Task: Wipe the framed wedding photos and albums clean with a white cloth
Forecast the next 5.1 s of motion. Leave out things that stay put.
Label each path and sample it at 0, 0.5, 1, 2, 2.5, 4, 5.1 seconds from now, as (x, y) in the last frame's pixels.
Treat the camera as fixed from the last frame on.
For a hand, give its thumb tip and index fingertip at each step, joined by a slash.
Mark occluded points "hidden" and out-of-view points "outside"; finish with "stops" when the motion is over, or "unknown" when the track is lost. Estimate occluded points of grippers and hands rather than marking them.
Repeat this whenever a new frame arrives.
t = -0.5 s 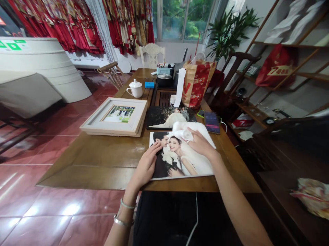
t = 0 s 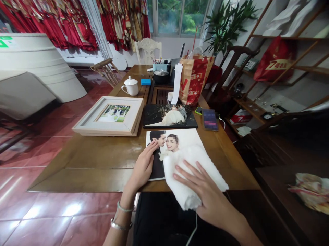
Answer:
white cloth: (193, 174) (199, 135) (187, 171) (185, 168) (187, 162) (201, 141) (196, 155)
wedding couple close-up photo plaque: (176, 149) (179, 155) (176, 146) (176, 144) (176, 138) (180, 157) (171, 159)
right hand: (196, 197)/(173, 176) (192, 144)/(184, 130) (191, 197)/(166, 171) (193, 192)/(167, 171) (180, 183)/(165, 158) (195, 153)/(184, 137) (193, 175)/(176, 153)

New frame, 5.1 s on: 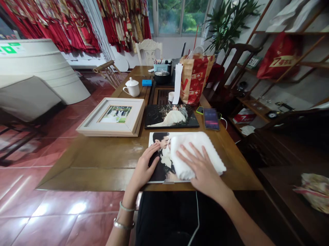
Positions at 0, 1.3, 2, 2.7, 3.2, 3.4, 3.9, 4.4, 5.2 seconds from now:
white cloth: (196, 155) (206, 152) (203, 147) (192, 139) (184, 159) (184, 177) (196, 150) (202, 159) (202, 163)
wedding couple close-up photo plaque: (172, 159) (180, 157) (180, 157) (180, 157) (160, 157) (178, 145) (174, 158) (176, 157) (176, 154)
left hand: (159, 157)/(162, 146) (152, 155)/(161, 145) (152, 156)/(162, 146) (153, 156)/(162, 147) (152, 155)/(161, 145) (152, 155)/(160, 145) (153, 155)/(162, 147) (155, 155)/(163, 149) (160, 158)/(163, 149)
right hand: (194, 175)/(176, 153) (203, 165)/(188, 146) (203, 162)/(186, 144) (183, 148)/(176, 135) (184, 181)/(165, 158) (198, 206)/(166, 185) (188, 165)/(178, 145) (209, 184)/(184, 163) (212, 186)/(185, 164)

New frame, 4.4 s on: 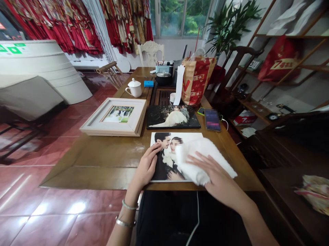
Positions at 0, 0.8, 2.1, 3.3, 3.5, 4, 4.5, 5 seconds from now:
white cloth: (204, 159) (204, 163) (202, 180) (209, 183) (203, 163) (189, 150) (189, 160) (166, 134)
wedding couple close-up photo plaque: (177, 156) (178, 154) (180, 154) (181, 155) (177, 155) (169, 164) (164, 160) (183, 160)
right hand: (211, 184)/(185, 162) (214, 186)/(187, 164) (217, 204)/(184, 183) (222, 206)/(194, 189) (210, 178)/(188, 169) (191, 168)/(172, 151) (195, 178)/(172, 163) (165, 146)/(153, 136)

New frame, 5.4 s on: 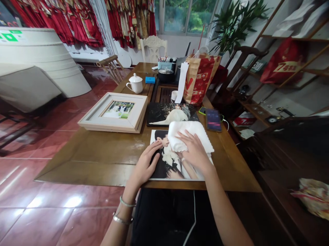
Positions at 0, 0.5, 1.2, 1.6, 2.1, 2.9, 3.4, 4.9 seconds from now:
white cloth: (190, 137) (184, 174) (183, 144) (210, 144) (192, 166) (190, 147) (208, 156) (190, 162)
wedding couple close-up photo plaque: (180, 156) (180, 142) (180, 163) (182, 156) (179, 141) (165, 161) (180, 155) (175, 138)
left hand: (160, 154)/(165, 146) (156, 152)/(165, 146) (162, 156)/(166, 154) (162, 156)/(167, 151) stops
right hand: (186, 150)/(174, 138) (203, 200)/(172, 186) (182, 159)/(166, 145) (205, 153)/(196, 137) (200, 190)/(173, 170) (189, 164)/(172, 145) (210, 173)/(194, 156) (195, 188)/(170, 162)

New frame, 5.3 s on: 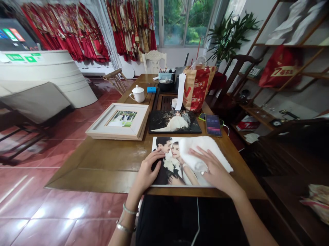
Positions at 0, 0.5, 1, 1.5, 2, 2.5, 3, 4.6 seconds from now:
white cloth: (205, 155) (171, 142) (195, 145) (185, 182) (205, 156) (200, 175) (191, 147) (204, 174)
wedding couple close-up photo plaque: (181, 161) (184, 165) (183, 162) (181, 150) (181, 162) (181, 157) (179, 166) (178, 161)
left hand: (160, 161)/(167, 157) (161, 161)/(166, 158) (160, 161)/(167, 155) (157, 158)/(165, 152) (160, 158)/(165, 154) (158, 157)/(163, 152) (158, 157)/(163, 152) (161, 159)/(151, 144)
right hand: (206, 172)/(187, 153) (166, 154)/(158, 141) (188, 155)/(181, 141) (202, 213)/(170, 191) (195, 165)/(187, 148) (204, 195)/(190, 177) (182, 160)/(175, 144) (220, 197)/(195, 182)

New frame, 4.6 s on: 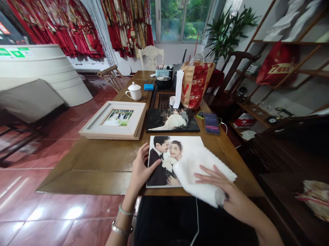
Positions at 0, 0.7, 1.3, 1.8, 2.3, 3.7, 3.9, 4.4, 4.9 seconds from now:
white cloth: (203, 174) (219, 166) (219, 166) (219, 166) (219, 166) (201, 163) (195, 164) (197, 162) (185, 173)
wedding couple close-up photo plaque: (176, 161) (161, 174) (157, 169) (198, 138) (158, 173) (169, 163) (167, 162) (169, 160) (176, 148)
left hand: (159, 158)/(149, 144) (136, 163)/(123, 154) (94, 157)/(115, 141) (153, 164)/(157, 158) (122, 170)/(127, 171) (158, 159)/(147, 149) (161, 164)/(147, 149) (160, 163)/(151, 149) (155, 176)/(171, 170)
right hand: (218, 196)/(194, 182) (186, 208)/(179, 183) (186, 186)/(176, 171) (190, 176)/(191, 161) (222, 194)/(220, 186) (209, 178)/(195, 171) (202, 178)/(188, 170) (201, 177)/(187, 169) (196, 173)/(189, 163)

